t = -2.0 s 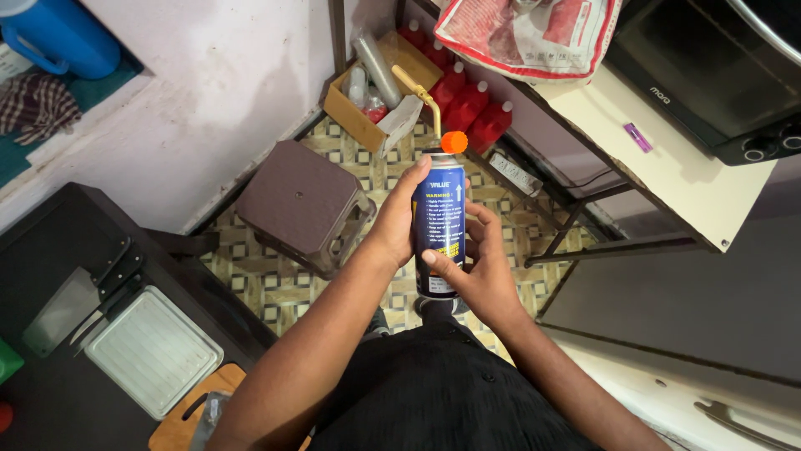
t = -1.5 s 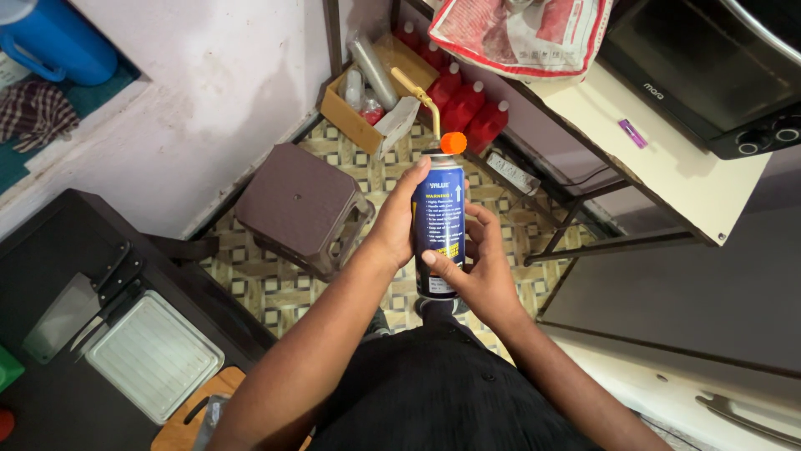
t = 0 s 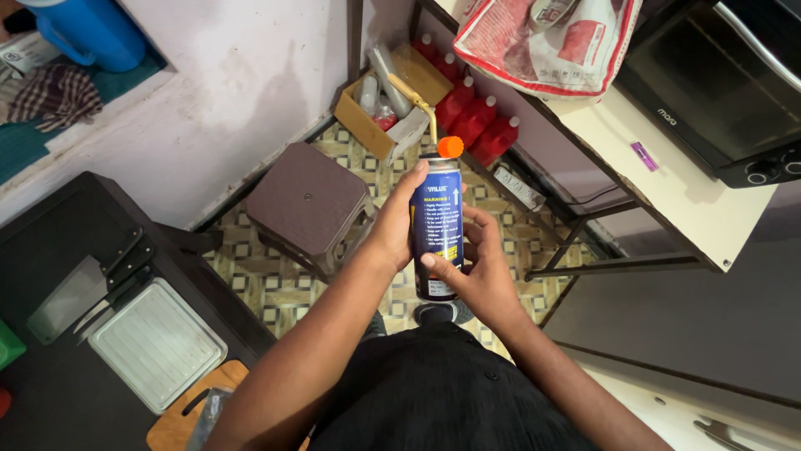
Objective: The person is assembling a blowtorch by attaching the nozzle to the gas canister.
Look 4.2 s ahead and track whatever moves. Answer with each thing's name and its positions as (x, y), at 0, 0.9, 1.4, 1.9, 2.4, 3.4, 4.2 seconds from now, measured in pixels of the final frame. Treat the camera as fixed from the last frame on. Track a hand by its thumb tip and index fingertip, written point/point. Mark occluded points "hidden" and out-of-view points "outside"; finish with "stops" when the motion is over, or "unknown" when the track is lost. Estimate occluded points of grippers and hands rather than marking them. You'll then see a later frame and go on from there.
blue gas canister: (438, 228) (439, 231) (439, 232) (437, 230) (438, 232) (440, 228) (496, 260)
brass torch nozzle with orange knob: (432, 116) (429, 121) (430, 122) (429, 120) (431, 122) (435, 124) (518, 158)
left hand: (417, 162)/(453, 176) (417, 167)/(452, 179) (417, 166)/(453, 181) (416, 164)/(452, 180) (418, 165)/(453, 181) (416, 157)/(452, 176) (494, 192)/(522, 216)
right hand: (426, 260)/(459, 208) (427, 262)/(458, 211) (429, 264)/(458, 212) (423, 271)/(458, 210) (424, 272)/(459, 211) (486, 233)/(464, 210) (554, 280)/(525, 254)

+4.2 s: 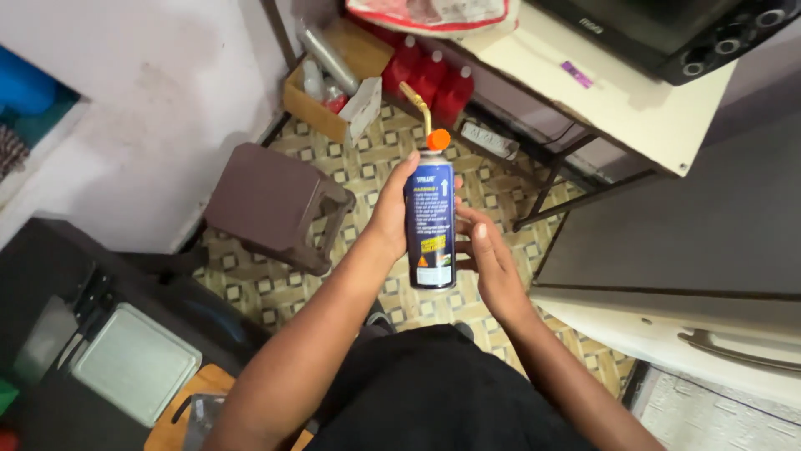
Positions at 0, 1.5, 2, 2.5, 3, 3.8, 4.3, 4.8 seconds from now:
blue gas canister: (431, 222) (545, 305) (551, 296) (557, 295) (557, 294) (579, 281) (585, 283) (585, 284)
brass torch nozzle with orange knob: (425, 115) (515, 200) (518, 197) (526, 195) (522, 193) (524, 194) (529, 187) (527, 186)
left hand: (410, 155)/(446, 172) (517, 245)/(539, 244) (527, 238)/(542, 239) (538, 238)/(545, 238) (535, 236)/(543, 236) (546, 256)/(529, 239) (555, 259)/(529, 242) (557, 261)/(533, 244)
right hand: (482, 227)/(457, 209) (616, 302)/(575, 297) (592, 326)/(580, 290) (594, 328)/(584, 289) (605, 313)/(586, 288) (624, 294)/(576, 273) (630, 288)/(581, 285) (627, 288)/(577, 279)

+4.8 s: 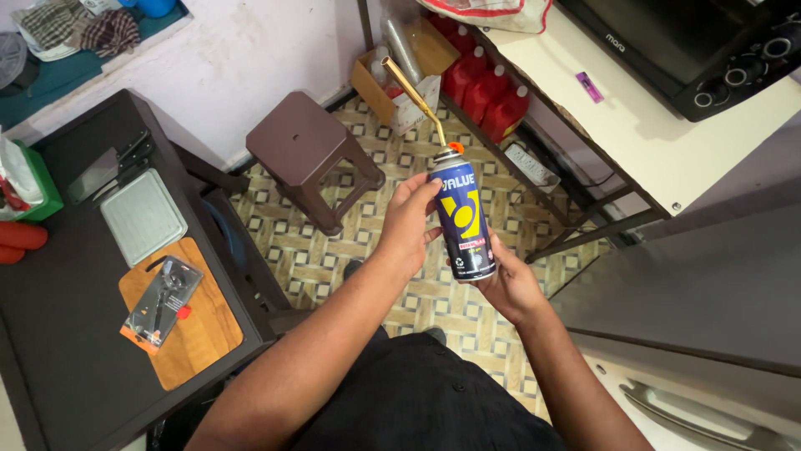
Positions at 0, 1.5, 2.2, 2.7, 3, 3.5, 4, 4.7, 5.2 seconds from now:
blue gas canister: (463, 222) (455, 220) (456, 220) (455, 219) (448, 220) (446, 222) (441, 227) (412, 254) (366, 211)
brass torch nozzle with orange knob: (431, 115) (423, 108) (425, 106) (427, 107) (423, 114) (422, 119) (438, 122) (459, 184) (416, 131)
left hand: (435, 184)/(432, 176) (430, 185)/(424, 177) (429, 184)/(424, 175) (427, 183)/(424, 175) (433, 185)/(423, 175) (435, 187)/(422, 176) (468, 228)/(433, 181) (434, 269)/(424, 214) (380, 211)/(403, 186)
right hand: (496, 236)/(465, 223) (485, 233)/(445, 234) (486, 232)/(445, 233) (482, 235)/(446, 230) (466, 245)/(456, 218) (474, 238)/(460, 216) (454, 265)/(465, 227) (449, 221)/(447, 210) (412, 152)/(407, 147)

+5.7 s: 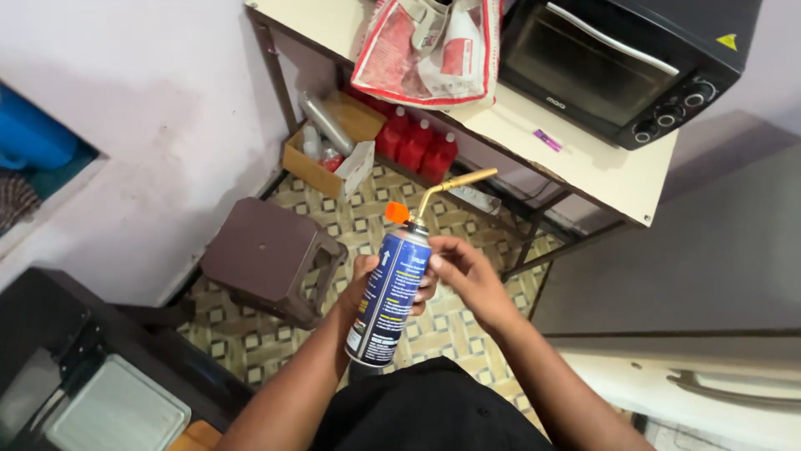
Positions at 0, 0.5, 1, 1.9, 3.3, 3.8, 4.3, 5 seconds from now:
blue gas canister: (389, 298) (404, 293) (393, 302) (389, 310) (380, 312) (382, 307) (382, 304) (435, 435)
brass torch nozzle with orange knob: (429, 194) (450, 215) (452, 285) (452, 289) (464, 277) (476, 287) (478, 285) (489, 233)
left hand: (373, 257)/(428, 270) (428, 288)/(429, 259) (411, 324)/(420, 282) (407, 331)/(420, 299) (400, 331)/(414, 302) (402, 337)/(418, 287) (398, 338)/(422, 285) outside/(446, 367)
right hand: (437, 256)/(430, 246) (432, 274)/(433, 256) (453, 294)/(442, 259) (454, 302)/(441, 272) (468, 288)/(457, 259) (480, 298)/(467, 272) (483, 297)/(470, 276) (486, 253)/(484, 222)

